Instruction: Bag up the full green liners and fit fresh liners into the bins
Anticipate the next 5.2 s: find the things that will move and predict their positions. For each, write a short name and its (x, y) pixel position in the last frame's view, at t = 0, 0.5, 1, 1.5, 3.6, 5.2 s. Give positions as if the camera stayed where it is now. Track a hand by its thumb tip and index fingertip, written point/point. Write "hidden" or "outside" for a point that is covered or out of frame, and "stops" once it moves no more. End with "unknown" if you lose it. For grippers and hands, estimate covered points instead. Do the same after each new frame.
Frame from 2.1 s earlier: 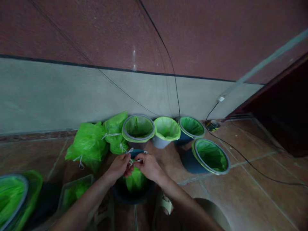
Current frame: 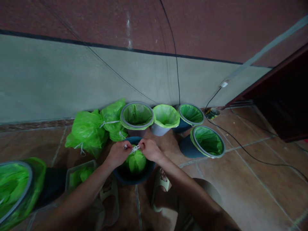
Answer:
full green drawstring bag: (136, 161) (135, 164) (137, 160) (131, 164) (93, 116) (93, 116)
fresh green bin liner: hidden hidden hidden hidden (20, 197) (143, 151)
left hand: (131, 149)/(132, 151) (131, 160)/(132, 155) (130, 152)/(134, 150) (127, 141)/(128, 134) (81, 122)/(92, 117) (138, 148)/(140, 136)
right hand: (142, 145)/(139, 148) (138, 161)/(133, 150) (137, 143)/(136, 135) (131, 157)/(125, 146) (54, 189)/(57, 185) (146, 123)/(146, 117)

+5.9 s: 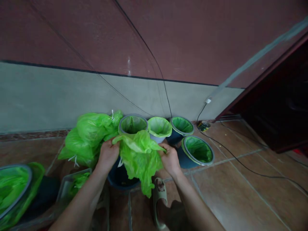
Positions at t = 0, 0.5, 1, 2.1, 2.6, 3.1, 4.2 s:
fresh green bin liner: (140, 156) (132, 149) (131, 155) (141, 145) (142, 150) (143, 146) (142, 118)
left hand: (120, 141)/(122, 140) (99, 138)/(98, 134) unknown
right hand: (159, 151)/(155, 148) (185, 143)/(185, 141) (142, 155)/(143, 142) (191, 137)/(186, 131) (187, 137)/(187, 134) (192, 138)/(194, 137) (198, 139)/(195, 135)

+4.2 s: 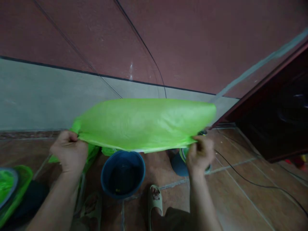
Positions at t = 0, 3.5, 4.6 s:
fresh green bin liner: (143, 124) (128, 166) (129, 166)
left hand: (81, 142)/(78, 142) (85, 138)/(83, 135) (97, 146)/(99, 139)
right hand: (199, 149)/(196, 144) (169, 146)/(166, 144) (170, 153)/(169, 146)

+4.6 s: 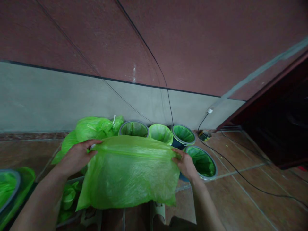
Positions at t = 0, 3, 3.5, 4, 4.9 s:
fresh green bin liner: (131, 172) (129, 155) (135, 156) (129, 146) (102, 171)
left hand: (98, 150)/(101, 143) (98, 145)/(95, 134) (95, 150)/(96, 149) (88, 138)/(89, 137) (88, 145)/(85, 145)
right hand: (174, 159)/(172, 150) (174, 155)/(175, 146) (176, 155)/(175, 148) (178, 148)/(176, 148) (148, 176)/(146, 174)

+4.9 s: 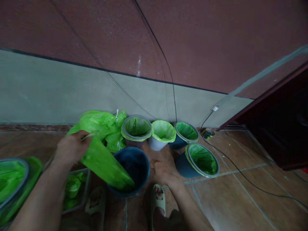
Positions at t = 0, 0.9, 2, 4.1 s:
fresh green bin liner: (106, 164) (141, 170) (139, 174) (138, 175)
left hand: (91, 138)/(88, 138) (137, 168)/(141, 168) (134, 169)/(134, 158) unknown
right hand: (150, 171)/(148, 168) (148, 167)/(142, 158) (149, 157)/(148, 157) (143, 156)/(144, 157)

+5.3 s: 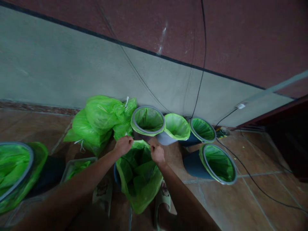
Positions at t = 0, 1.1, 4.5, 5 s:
fresh green bin liner: (139, 175) (137, 170) (139, 168) (138, 166)
left hand: (133, 142)/(133, 145) (126, 146)/(125, 149) (123, 189)/(121, 184) unknown
right hand: (152, 148)/(149, 149) (159, 151)/(157, 154) (158, 187)/(155, 188) (159, 190)/(157, 189)

